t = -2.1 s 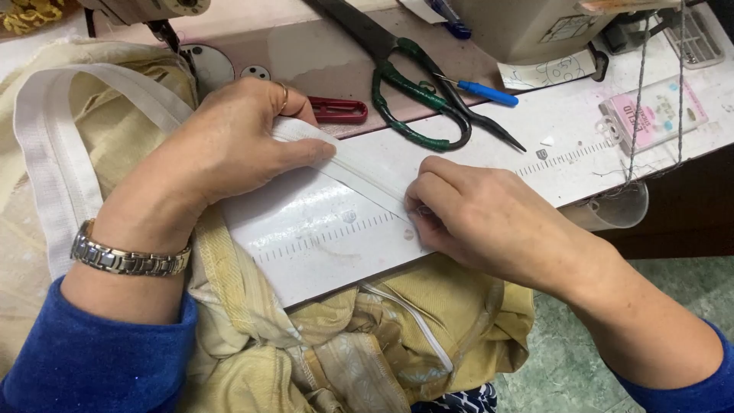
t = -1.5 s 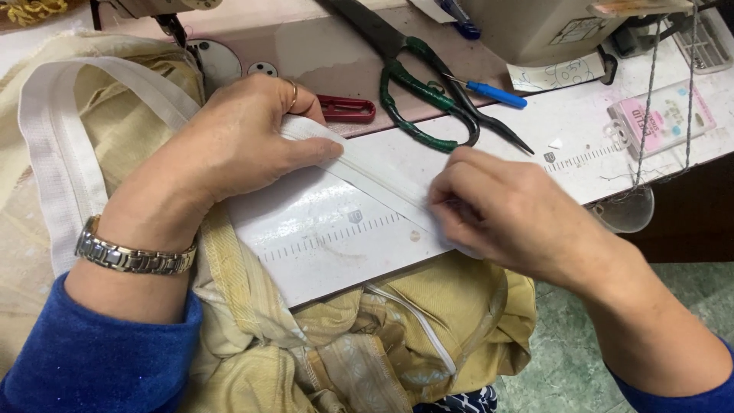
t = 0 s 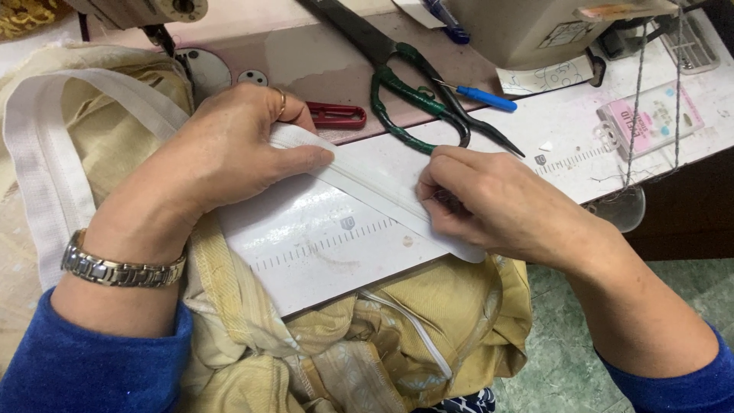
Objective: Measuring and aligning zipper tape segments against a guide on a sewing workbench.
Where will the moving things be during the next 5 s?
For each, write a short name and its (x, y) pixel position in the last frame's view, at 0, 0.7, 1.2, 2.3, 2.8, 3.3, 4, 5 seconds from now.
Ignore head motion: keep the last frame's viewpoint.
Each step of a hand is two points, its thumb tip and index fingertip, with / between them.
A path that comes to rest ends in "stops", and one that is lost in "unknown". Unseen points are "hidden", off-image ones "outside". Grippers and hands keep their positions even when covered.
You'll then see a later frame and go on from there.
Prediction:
white zipper tape: (350, 174) (352, 176) (350, 173) (349, 175) (322, 163) (383, 211) stops
clump of loose thread scraps: hidden hidden hidden hidden hidden (447, 216) hidden (432, 207)
left hand: (323, 158)/(310, 164) (327, 156)/(316, 162) (325, 156)/(315, 163) (327, 153)/(317, 163) (288, 143)/(293, 118) (381, 193)/(356, 177) (370, 187)/(352, 171) (370, 189)/(352, 174)
right hand: (428, 198)/(429, 200) (441, 206)/(440, 209) (409, 214)/(412, 196) (438, 213)/(445, 215) (438, 222)/(443, 222) (432, 228)/(430, 218) (419, 224)/(420, 212) (441, 198)/(447, 195)

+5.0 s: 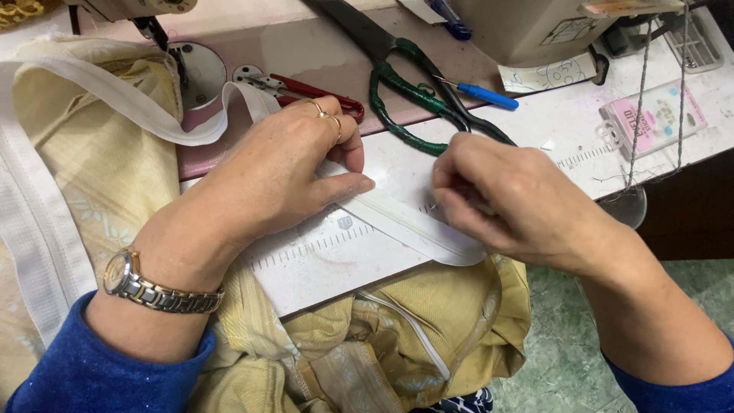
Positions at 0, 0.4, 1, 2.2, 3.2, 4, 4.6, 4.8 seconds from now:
right hand: (441, 198)/(447, 195) (421, 203)/(422, 209) (430, 207)/(435, 204) (417, 200)/(422, 197) (396, 225)/(406, 214) (396, 218)/(400, 216) (450, 210)/(453, 208) (442, 207)/(445, 211)

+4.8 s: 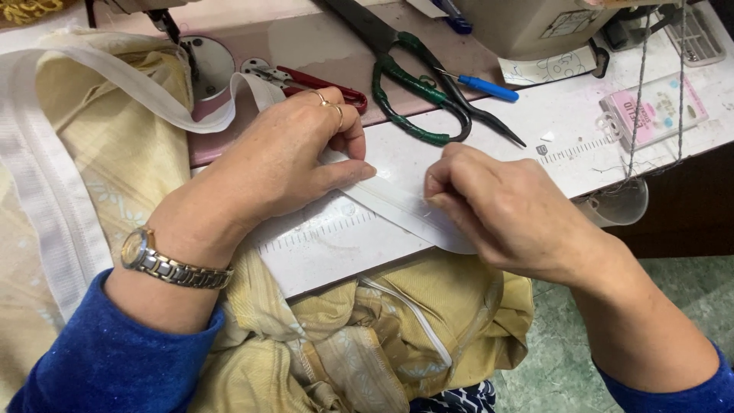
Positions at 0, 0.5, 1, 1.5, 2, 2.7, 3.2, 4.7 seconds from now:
white zipper tape: (381, 194) (362, 192) (378, 196) (380, 197) (379, 196) (359, 194) (382, 197) (379, 198)
right hand: (440, 194)/(444, 198) (383, 209)/(391, 195) (437, 210)/(448, 205) (425, 213)/(434, 213) (420, 225)/(429, 215) (379, 200)/(388, 193) (445, 227)/(453, 223) (421, 220)/(427, 217)

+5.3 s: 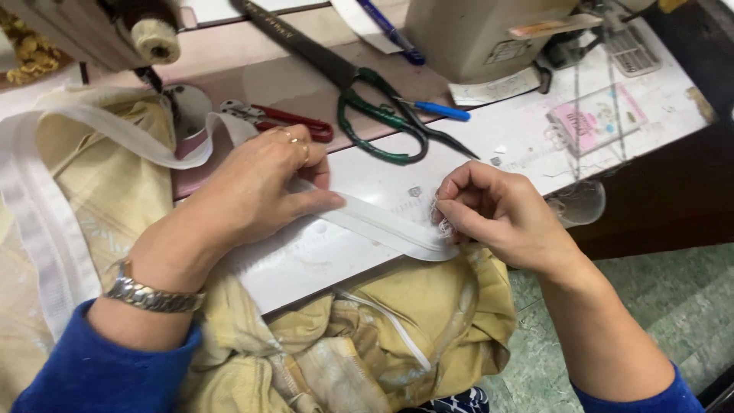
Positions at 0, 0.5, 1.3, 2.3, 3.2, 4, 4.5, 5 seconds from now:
white zipper tape: (361, 218) (266, 186) (303, 91) (302, 78) (300, 86) (299, 91) (299, 93) (298, 100)
clump of loose thread scraps: (440, 219) (434, 222) (411, 214) (394, 197) (391, 181) hidden hidden hidden
left hand: (341, 206)/(315, 190) (210, 160)/(174, 139) (404, 231)/(390, 169) (403, 195)/(396, 175) (388, 178)/(380, 181) (377, 189)/(377, 190) (389, 201)/(379, 192) (373, 197)/(384, 194)
right hand: (441, 205)/(442, 207) (434, 206)/(433, 201) (400, 188)/(398, 182) (400, 185)/(393, 178) (407, 183)/(398, 173) (420, 171)/(404, 168) (416, 181)/(398, 164) (423, 193)/(413, 177)

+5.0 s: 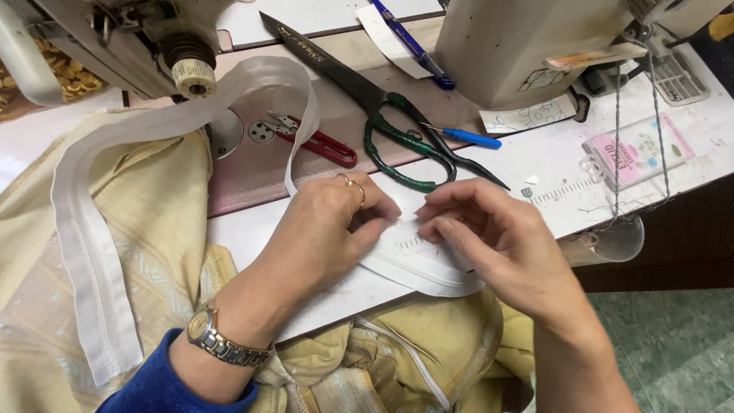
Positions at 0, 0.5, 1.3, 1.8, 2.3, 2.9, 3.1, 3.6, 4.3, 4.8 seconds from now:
white zipper tape: (309, 120) (304, 120) (299, 119) (299, 123) (299, 124) (298, 120) (298, 119) (376, 253) (375, 259) (366, 254)
clump of loose thread scraps: hidden (394, 221) (375, 220) (472, 231) hidden hidden hidden (598, 220) (616, 230) (604, 235)
left hand: (384, 222)/(396, 220) (388, 212)/(394, 192) (350, 198)/(372, 193) (354, 197)/(373, 195) (352, 200)/(370, 198) (354, 199)/(372, 200) (355, 202)/(370, 201) (356, 205)/(372, 206) (343, 207)/(360, 210) (335, 199)/(358, 204)
right hand: (438, 223)/(427, 205) (423, 221)/(418, 207) (409, 253)/(377, 227) (486, 242)/(471, 237) (423, 236)/(418, 236) (426, 220)/(425, 217) (483, 237)/(477, 233) (595, 218)/(601, 207) (631, 231)/(630, 232) (635, 225)/(655, 231)

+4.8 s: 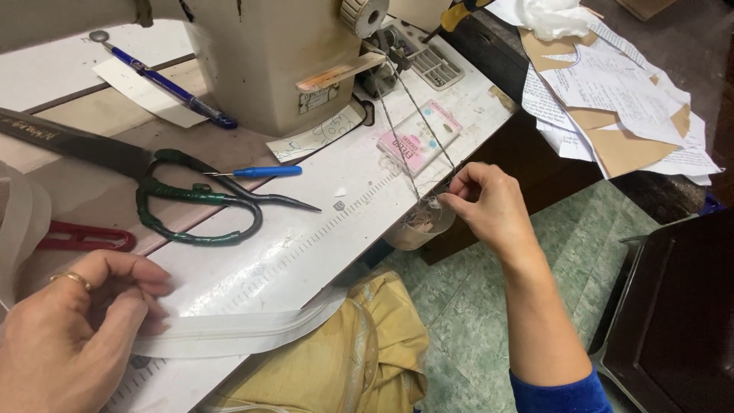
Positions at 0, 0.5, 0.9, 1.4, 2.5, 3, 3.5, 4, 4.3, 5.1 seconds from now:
white zipper tape: (195, 335) (209, 326) (240, 293) (155, 295) (54, 294) (119, 315) (122, 311) (94, 302) stops
left hand: (128, 293)/(164, 285) (151, 284)/(169, 275) (214, 253)/(230, 243) (101, 300)/(87, 276) (117, 313)/(142, 286) (114, 306)/(137, 272) (97, 303)/(116, 268) (105, 314)/(97, 265) stops
right hand: (441, 200)/(453, 201) (464, 167)/(462, 175) (279, 304)/(275, 289) (266, 306)/(273, 292) (161, 304)/(155, 305) (134, 318)/(146, 321) (176, 323)/(185, 330) (148, 321)/(144, 330) (150, 318)/(142, 329) (154, 319)/(143, 328)

